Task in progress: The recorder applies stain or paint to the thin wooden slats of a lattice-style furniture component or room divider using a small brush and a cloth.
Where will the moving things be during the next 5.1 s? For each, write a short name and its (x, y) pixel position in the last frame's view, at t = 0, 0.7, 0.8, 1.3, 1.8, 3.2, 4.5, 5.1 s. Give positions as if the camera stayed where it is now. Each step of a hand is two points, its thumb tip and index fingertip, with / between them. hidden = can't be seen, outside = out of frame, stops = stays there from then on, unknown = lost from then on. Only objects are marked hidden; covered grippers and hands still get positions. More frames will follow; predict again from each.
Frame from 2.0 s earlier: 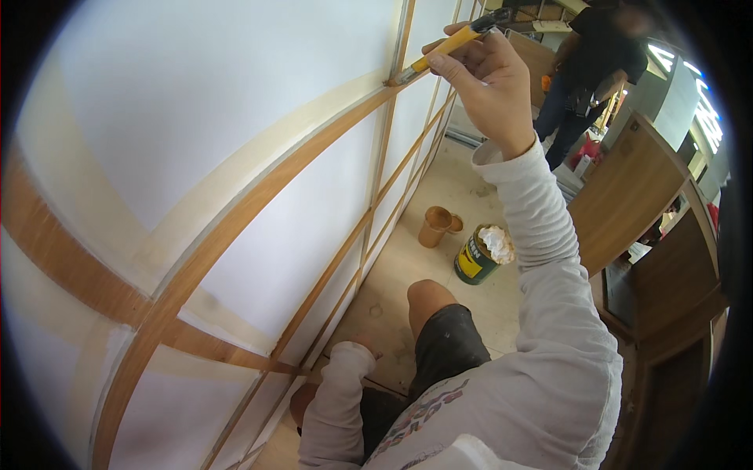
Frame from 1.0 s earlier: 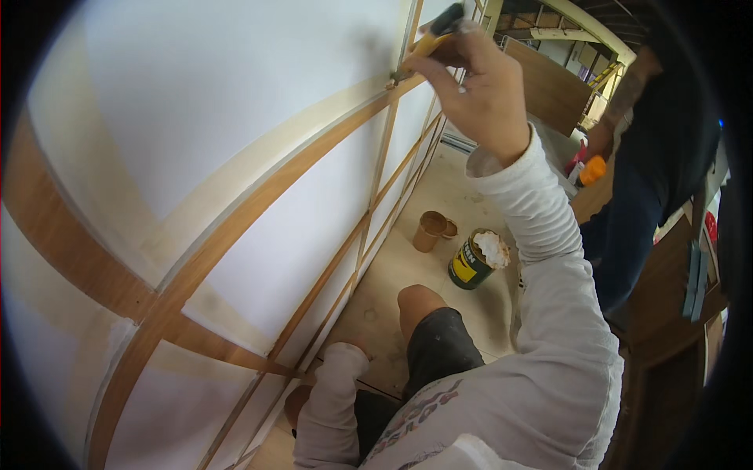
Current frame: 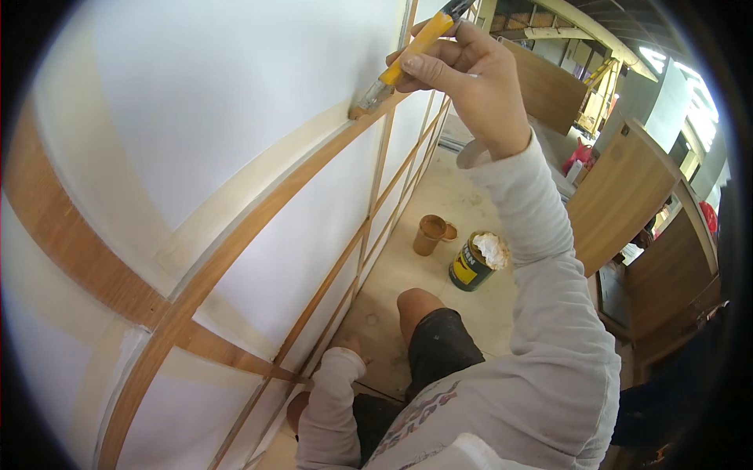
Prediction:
small yellow-handled paintbrush: (412, 52) (418, 75) (413, 64) (433, 55) (367, 57) (489, 169) (447, 218) (453, 216)
left hand: (367, 352)/(359, 340) (360, 356)/(355, 350) (369, 358)/(354, 341) (369, 360)/(350, 340) (364, 357)/(348, 340) (367, 370)/(354, 351) (398, 458)/outside (384, 440)/(356, 445)
right hand: (409, 57)/(410, 31) (398, 96)/(416, 61) (395, 87)/(409, 52) (421, 70)/(428, 43) (339, 80)/(354, 23) (488, 172)/(492, 160) (448, 215)/(447, 211) (448, 211)/(448, 213)

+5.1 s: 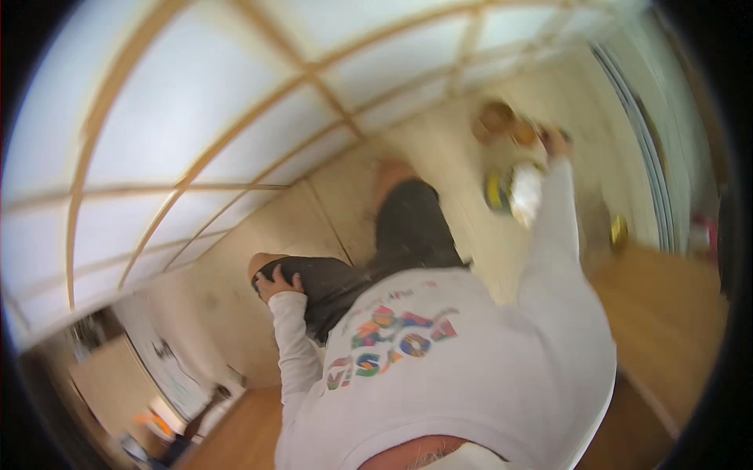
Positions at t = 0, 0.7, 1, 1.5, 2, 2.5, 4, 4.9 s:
small yellow-handled paintbrush: (546, 132) outside outside outside hidden (57, 123) (40, 169) (38, 173)
left hand: (298, 275)/(276, 262) (302, 237)/(275, 236) (296, 234)/(269, 237) stops

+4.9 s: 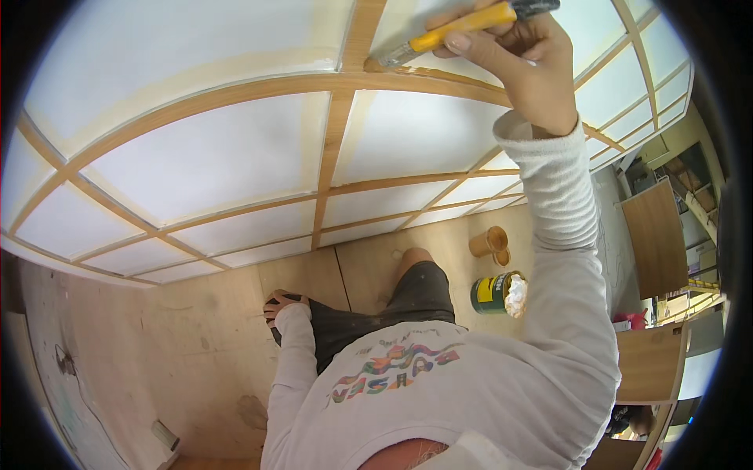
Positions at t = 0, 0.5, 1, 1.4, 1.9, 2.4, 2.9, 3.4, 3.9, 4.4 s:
small yellow-handled paintbrush: (456, 29) (452, 25) (488, 34) (514, 49) (587, 94) (562, 84) (586, 93) (577, 95) (614, 241) (526, 259)
left hand: (304, 295)/(274, 292) (305, 295)/(278, 292) (303, 295)/(274, 293) (305, 294)/(272, 294) (304, 292)/(274, 292) (302, 294)/(269, 292) (301, 294)/(274, 292) (298, 296)/(275, 293) (296, 294)/(263, 288) (293, 307)/(263, 296)
right hand: (449, 32)/outside (454, 33)/outside (466, 46)/(488, 20) (488, 54)/(505, 21) (566, 92)/(583, 75) (528, 79)/(546, 58) (559, 84)/(574, 71) (561, 89)/(568, 77) (608, 239)/(614, 231) (528, 259)/(530, 258)

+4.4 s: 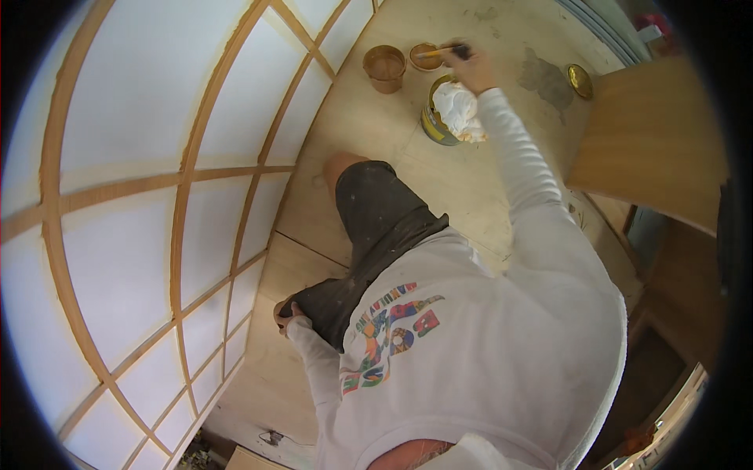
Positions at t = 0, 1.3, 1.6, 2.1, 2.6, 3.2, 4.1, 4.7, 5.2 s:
stained white cloth: (459, 110) (415, 118) (276, 231) (84, 246) (67, 254) (76, 308) (127, 389) (205, 344) (159, 326)
left hand: (297, 300)/(277, 312) (343, 222)/(318, 202) (313, 206)/(279, 184) (315, 248)/(302, 243) (341, 245)/(326, 240) (344, 245)/(328, 238) (339, 253)/(323, 246) (190, 325)/(183, 319) (233, 267)/(223, 252)
right hand: (442, 50)/(446, 44) (433, 130)/(429, 119) (282, 209)/(268, 194) (91, 200)/(65, 197) (84, 211)/(55, 217) (91, 271)/(65, 276) (134, 375)/(120, 378) (204, 308)/(203, 293) (123, 265)/(125, 261)

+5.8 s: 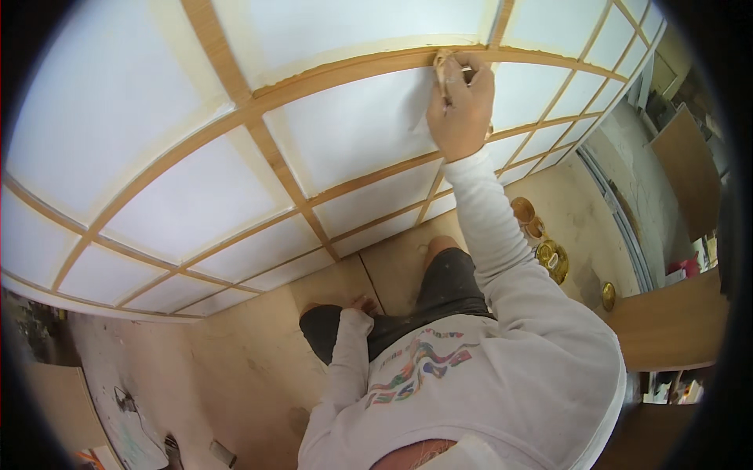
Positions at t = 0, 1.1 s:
stained white cloth: (441, 80) (359, 93)
right hand: (443, 77)/(445, 55) (358, 102)/(351, 72)

